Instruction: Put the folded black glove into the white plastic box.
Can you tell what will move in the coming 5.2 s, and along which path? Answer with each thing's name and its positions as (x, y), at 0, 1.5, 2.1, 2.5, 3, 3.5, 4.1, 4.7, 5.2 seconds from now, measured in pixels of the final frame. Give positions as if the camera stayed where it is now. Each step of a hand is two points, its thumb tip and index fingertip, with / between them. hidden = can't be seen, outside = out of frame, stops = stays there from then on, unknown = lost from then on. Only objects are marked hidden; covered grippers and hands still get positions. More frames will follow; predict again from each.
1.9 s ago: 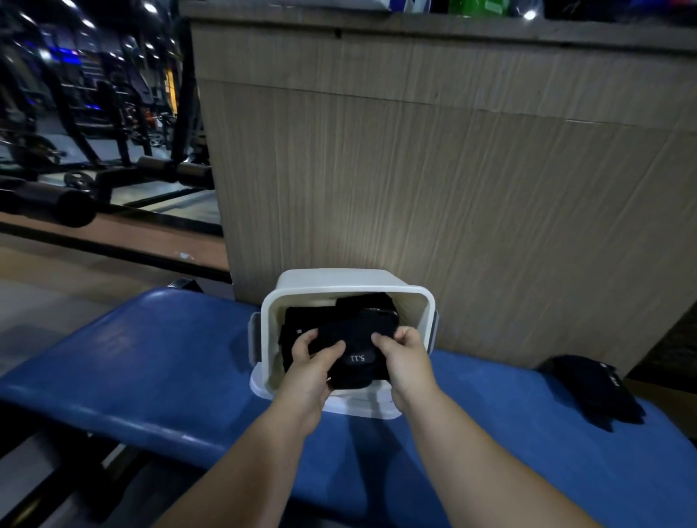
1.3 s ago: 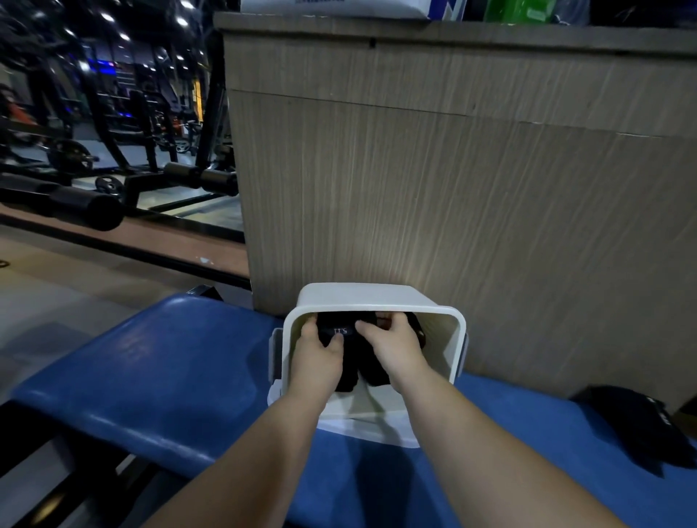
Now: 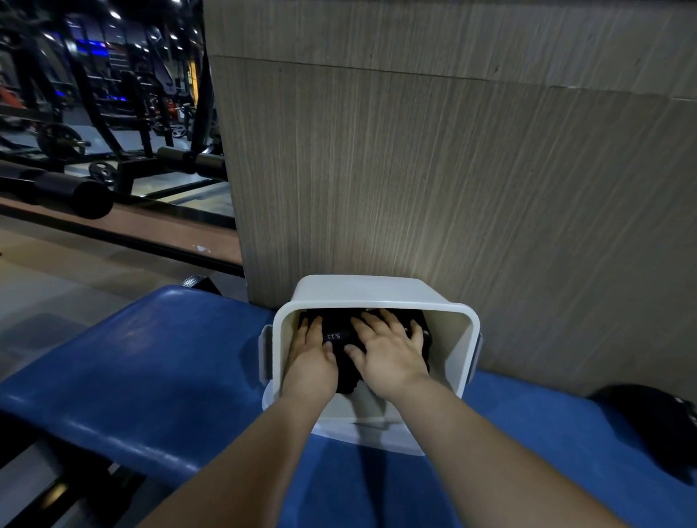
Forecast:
folded black glove: (339, 353) (321, 353) stops
folded black glove: (657, 422) (657, 422) (657, 422) (657, 422) (658, 418) (653, 403) (575, 405) (438, 406) (397, 351)
left hand: (322, 341)/(314, 312) (513, 408)/(501, 391) (629, 454)/(607, 444) (661, 436)/(639, 432) (668, 421)/(645, 427) (656, 413)/(640, 401) (561, 404)/(568, 395) (414, 392)/(424, 382) (388, 344)/(360, 330)
right hand: (348, 339)/(352, 312) (542, 412)/(531, 390) (691, 467)/(685, 445) outside (695, 452)/(695, 430) outside (624, 384)/(620, 376) (455, 393)/(450, 387) (416, 344)/(428, 345)

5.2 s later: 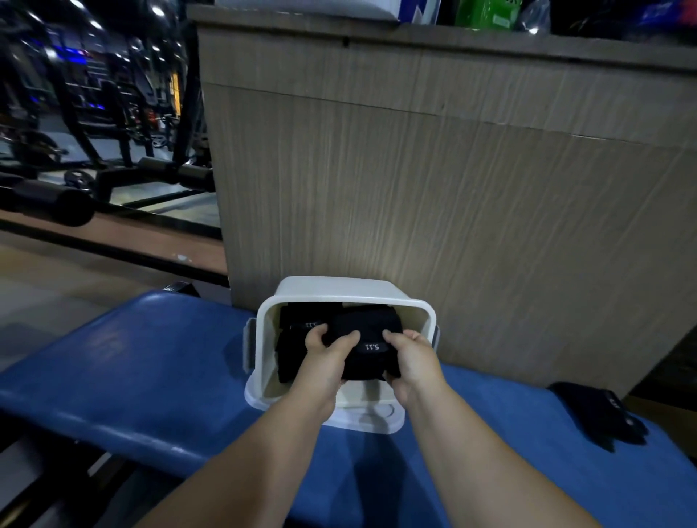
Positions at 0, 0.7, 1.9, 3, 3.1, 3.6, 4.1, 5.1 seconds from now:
folded black glove: (366, 342) (372, 339) (371, 333) (374, 333) (372, 334) (369, 332) (382, 337) (382, 337)
left hand: (356, 332)/(333, 323) (353, 307)/(341, 304) (361, 323)/(351, 300) (359, 327)/(354, 305) (360, 331)/(353, 308) (356, 338)/(353, 305) (370, 359)/(360, 326) (572, 428)/(555, 414)
right hand: (381, 333)/(391, 333) (373, 326)/(383, 312) (379, 320)/(384, 309) (386, 320)/(379, 301) (387, 322)/(380, 300) (384, 323)/(386, 300) (400, 334)/(404, 308) (620, 429)/(625, 418)

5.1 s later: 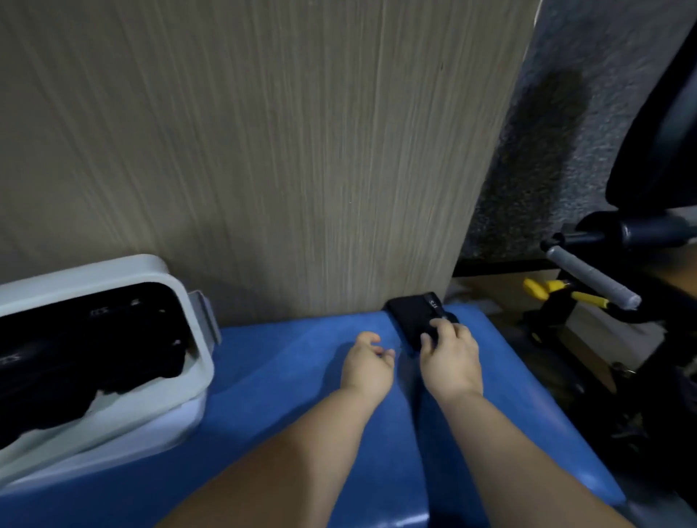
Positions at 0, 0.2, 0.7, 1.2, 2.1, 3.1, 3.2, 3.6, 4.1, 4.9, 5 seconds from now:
folded black glove: (420, 317) (420, 320) (397, 320) (342, 355) (82, 448) outside outside outside outside outside outside
left hand: (387, 349)/(376, 338) (396, 339)/(385, 332) (399, 326)/(385, 325) (326, 365)/(326, 352) (66, 446)/(91, 408) outside outside outside (0, 373)/outside (1, 388)/(12, 387) (1, 390)/(14, 389)
right hand: (427, 333)/(434, 319) (443, 323)/(451, 311) (415, 330)/(420, 317) (359, 355)/(365, 359) (127, 407)/(118, 392) outside/(34, 317) outside/(10, 321) (8, 355)/(49, 321) (13, 346)/(50, 334) (15, 354)/(45, 367) (23, 353)/(52, 369)

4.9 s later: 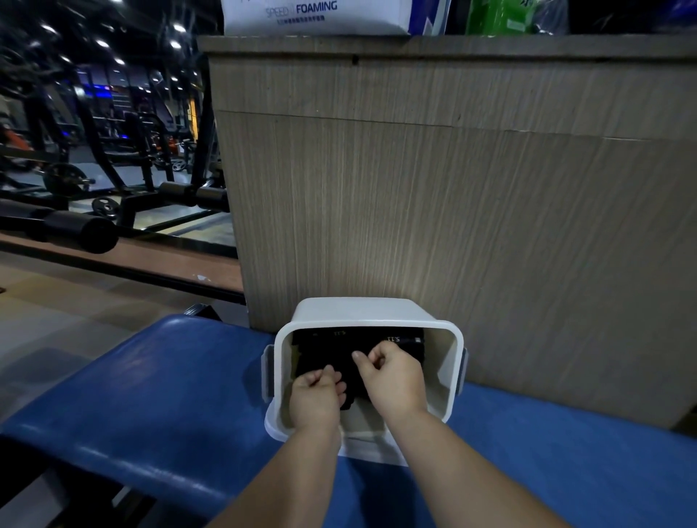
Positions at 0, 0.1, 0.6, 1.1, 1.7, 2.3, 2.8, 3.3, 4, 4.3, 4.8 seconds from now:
white plastic box: (365, 366) (365, 366) (365, 366) (364, 369) (363, 368) (392, 374) (452, 380) (519, 393) (583, 433) (579, 435) (574, 435)
left hand: (327, 369)/(328, 371) (328, 370)/(329, 373) (334, 372)/(333, 377) (296, 385)/(296, 402) (272, 383)/(277, 393) (301, 377)/(304, 390) (362, 374)/(363, 382) (433, 375)/(436, 389) (499, 395)/(503, 412) (501, 389)/(502, 408) (500, 383)/(497, 404)
right hand: (358, 351)/(371, 366) (363, 352)/(375, 369) (400, 360)/(405, 380) (432, 378)/(455, 392) (452, 379)/(449, 399) (496, 388)/(488, 412) (574, 407)/(563, 436) (671, 429)/(655, 459) outside outside outside

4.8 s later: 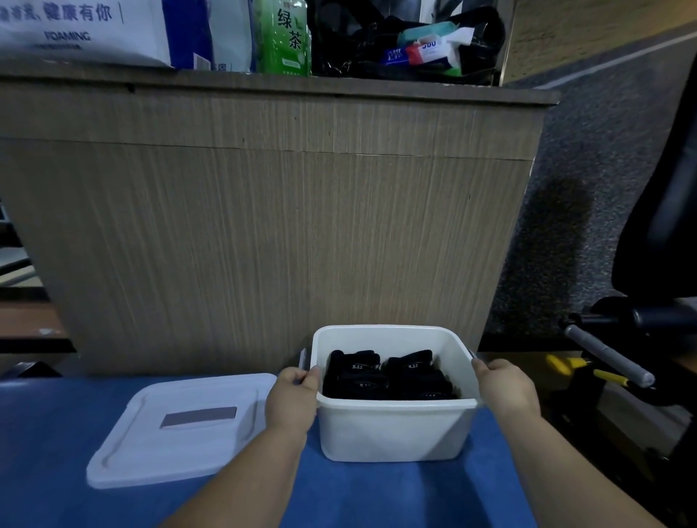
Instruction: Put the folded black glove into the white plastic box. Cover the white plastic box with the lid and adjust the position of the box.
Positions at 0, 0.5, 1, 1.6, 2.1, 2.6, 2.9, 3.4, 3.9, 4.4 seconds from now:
white plastic lid with gray handle: (195, 427) (195, 427) (195, 427) (195, 427) (195, 427) (183, 422) (167, 402) (184, 351) (315, 335) (382, 350)
left hand: (314, 365)/(312, 385) (302, 365)/(300, 374) (212, 384)/(209, 392) (129, 439)/(122, 437) (117, 443)/(99, 437) (105, 440)/(82, 432) (80, 417)/(58, 408) (94, 364)/(68, 356) (241, 347)/(225, 332) (317, 357)/(297, 340)
right hand: (479, 356)/(482, 375) (456, 345)/(469, 346) (259, 355)/(268, 348) (237, 416)/(256, 397) (244, 420)/(274, 396) (233, 417)/(261, 391) (223, 398)/(256, 373) (241, 349)/(265, 343) (369, 327)/(387, 333) (435, 343)/(458, 342)

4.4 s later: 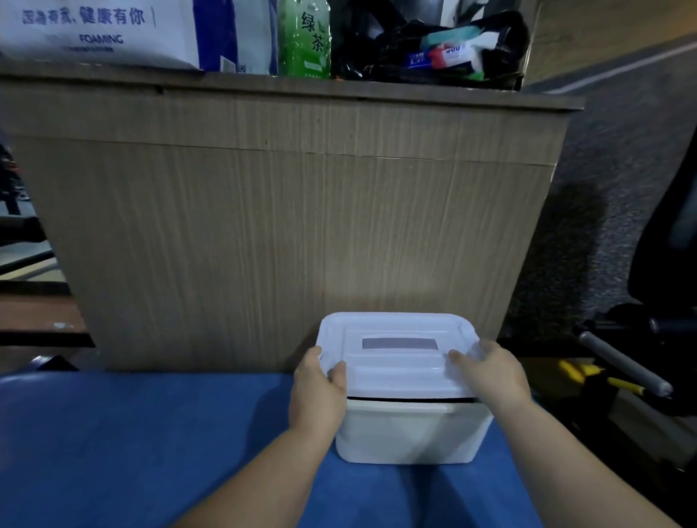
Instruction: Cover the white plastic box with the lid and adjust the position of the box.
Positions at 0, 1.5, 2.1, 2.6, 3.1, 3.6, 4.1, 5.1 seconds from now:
white plastic box: (411, 414) (411, 414) (411, 414) (411, 414) (411, 414) (411, 414) (409, 422) (458, 422)
white plastic lid with gray handle: (400, 353) (410, 365) (411, 366) (410, 366) (410, 367) (410, 367) (410, 368) (457, 368)
left hand: (336, 358)/(315, 341) (341, 363)/(333, 350) (344, 366)/(329, 347) (341, 366)/(339, 360) (341, 365)/(334, 344) (340, 365)/(336, 348) (341, 365)/(337, 348) (398, 363)/(377, 336)
right hand: (453, 347)/(475, 346) (484, 371)/(477, 361) (484, 379)/(490, 381) (482, 380)/(484, 378) (483, 377)/(490, 373) (481, 376)/(484, 370) (485, 373)/(494, 364) (537, 375)/(543, 361)

